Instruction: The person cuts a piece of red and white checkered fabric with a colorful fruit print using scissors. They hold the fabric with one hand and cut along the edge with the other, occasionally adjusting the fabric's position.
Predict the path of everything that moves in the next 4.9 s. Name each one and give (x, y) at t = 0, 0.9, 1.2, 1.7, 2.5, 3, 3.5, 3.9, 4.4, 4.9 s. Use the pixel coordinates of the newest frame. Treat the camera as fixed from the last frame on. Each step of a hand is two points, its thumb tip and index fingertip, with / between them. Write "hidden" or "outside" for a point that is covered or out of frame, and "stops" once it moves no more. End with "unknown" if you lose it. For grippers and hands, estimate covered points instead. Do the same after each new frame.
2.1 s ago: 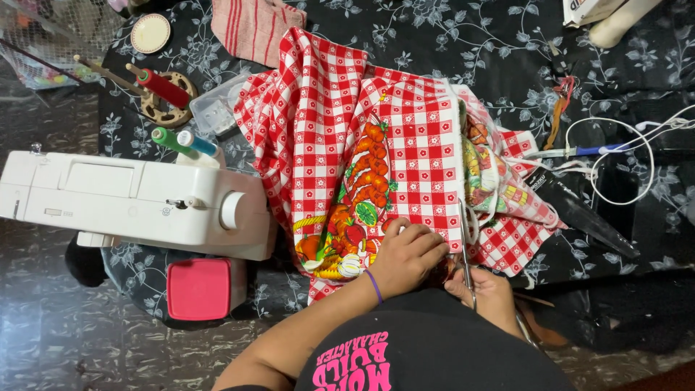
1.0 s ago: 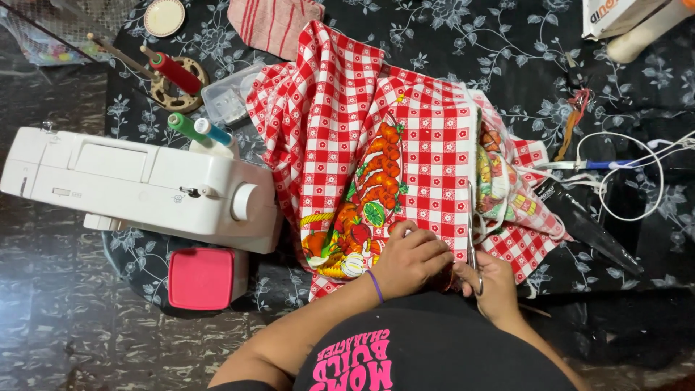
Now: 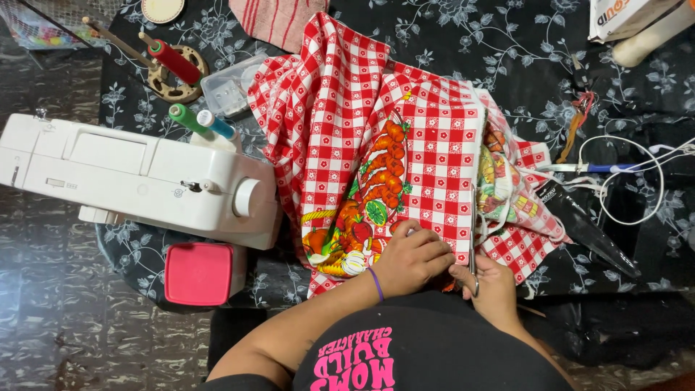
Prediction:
metal scissors: (472, 241) (473, 220) (474, 217) (474, 215) (477, 200) (476, 192) (476, 196) (476, 200) (480, 201) (481, 187)
left hand: (449, 257)/(452, 255) (451, 260)/(450, 260) (451, 260)/(449, 259) (450, 260)/(449, 260) (448, 264)/(447, 264) (447, 268)/(448, 267) (447, 268)/(448, 268) (448, 270)/(448, 270) (446, 267)/(445, 267) (444, 268)/(450, 271)
right hand: (451, 268)/(452, 268) (444, 236)/(456, 251) (446, 232)/(457, 244) (446, 238)/(455, 241) (446, 215)/(454, 231) (443, 205)/(453, 220) (448, 215)/(457, 217) (447, 214)/(456, 218) (458, 205)/(455, 230) (466, 202)/(458, 202)

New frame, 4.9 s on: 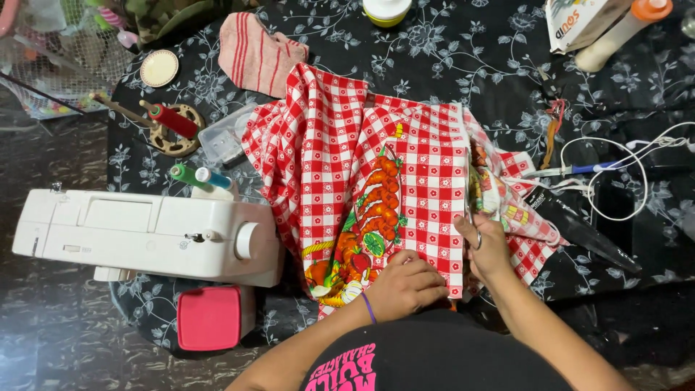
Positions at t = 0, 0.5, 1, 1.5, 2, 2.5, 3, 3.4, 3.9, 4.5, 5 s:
red and white checkered fabric: (382, 190) (383, 191) (384, 191) (385, 191) (384, 190) (389, 197) (387, 202) (389, 198) (391, 199) (396, 204) (399, 207)
metal scissors: (469, 202) (471, 195) (471, 194) (471, 197) (477, 233) (504, 148) (531, 169) (489, 240) (567, 265) (498, 317) (490, 297)
left hand: (442, 286)/(449, 288) (446, 294)/(449, 294) (447, 295)/(451, 295) (446, 295)/(450, 295) (434, 298)/(431, 286) (401, 175)/(384, 162) (376, 234)/(371, 233) (389, 248)/(390, 226) (442, 278)/(443, 264) (453, 291)/(458, 287) (459, 300)/(463, 295)
right hand: (456, 219)/(450, 219) (455, 209)/(451, 212) (451, 213)/(454, 221) (447, 216)/(450, 216) (462, 252)/(464, 265) (463, 173)/(490, 156) (482, 208)/(504, 216) (464, 269)/(478, 267) (528, 286)/(537, 278) (493, 334)/(479, 332) (481, 312)/(470, 313)

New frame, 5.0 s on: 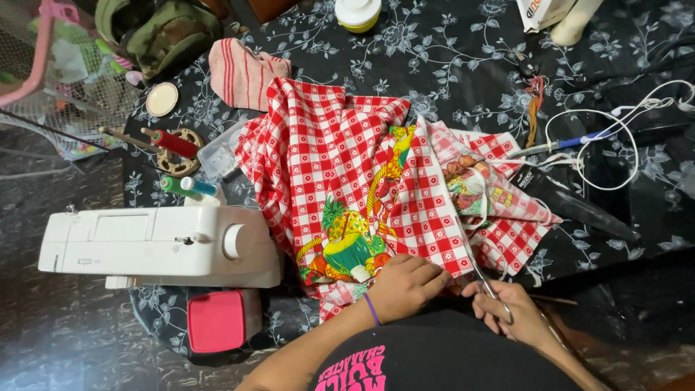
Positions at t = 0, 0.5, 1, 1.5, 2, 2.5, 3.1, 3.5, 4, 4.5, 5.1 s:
red and white checkered fabric: (377, 195) (372, 193) (368, 193) (368, 193) (368, 193) (367, 193) (364, 194) stops
metal scissors: (482, 278) (475, 265) (475, 266) (476, 268) (477, 269) (478, 258) (471, 246) (470, 246) (469, 247) (470, 232) (455, 228)
left hand: (443, 280)/(446, 274) (441, 280)/(445, 275) (440, 279)/(444, 274) (440, 281)/(444, 276) (441, 282)/(444, 275) (438, 283)/(443, 278) (439, 287)/(441, 283) (440, 286)/(443, 283) (441, 288)/(443, 283) (438, 291)/(443, 290) (439, 297)/(440, 293)
right hand: (474, 293)/(465, 296) (466, 285)/(462, 292) (464, 287)/(470, 300) (464, 293)/(471, 305) (465, 298)/(475, 307) (473, 278)/(479, 290) (463, 264)/(462, 274) (459, 267)/(459, 272) (456, 273)/(456, 273) (463, 252)/(463, 262) (430, 241)/(439, 252)

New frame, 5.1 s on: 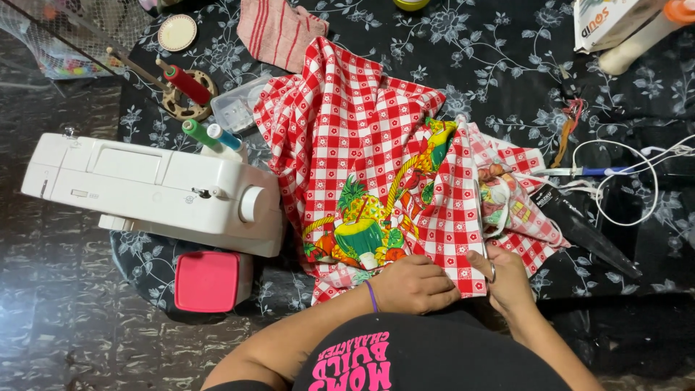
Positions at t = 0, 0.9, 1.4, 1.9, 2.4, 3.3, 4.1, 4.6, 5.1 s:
metal scissors: (482, 234) (484, 228) (482, 216) (482, 215) (481, 217) (481, 201) (477, 198) (480, 191) (476, 183)
left hand: (454, 299)/(453, 295) (451, 298)/(452, 295) (450, 294)/(457, 293) (450, 295)/(455, 294) (449, 295)/(457, 295) (449, 303)/(455, 302) (447, 301)/(455, 298) (447, 309)/(455, 303) (446, 313)/(453, 305)
right hand: (455, 241)/(460, 254) (464, 234)/(464, 251) (466, 234)/(461, 235) (462, 231)/(459, 232) (459, 237)/(456, 232) (470, 215)/(466, 222) (460, 221)/(458, 218) (472, 204)/(471, 219) (467, 197)/(464, 209)

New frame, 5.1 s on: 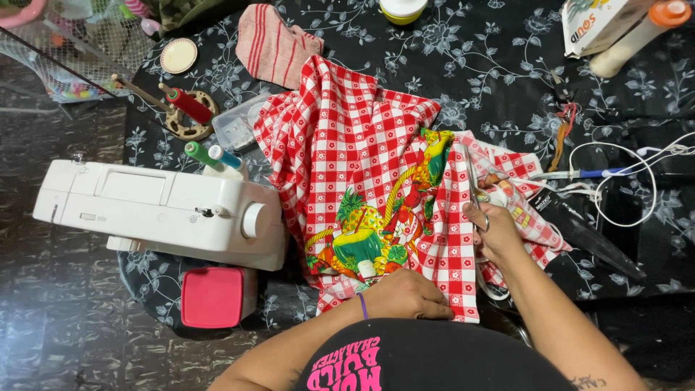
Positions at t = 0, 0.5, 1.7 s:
metal scissors: (474, 190) (472, 193) (491, 280)
left hand: (447, 322)/(455, 314) (447, 322)/(455, 313) (445, 188)/(454, 171)
right hand: (465, 205)/(463, 216) (459, 208)/(458, 214) (468, 295)/(474, 296)

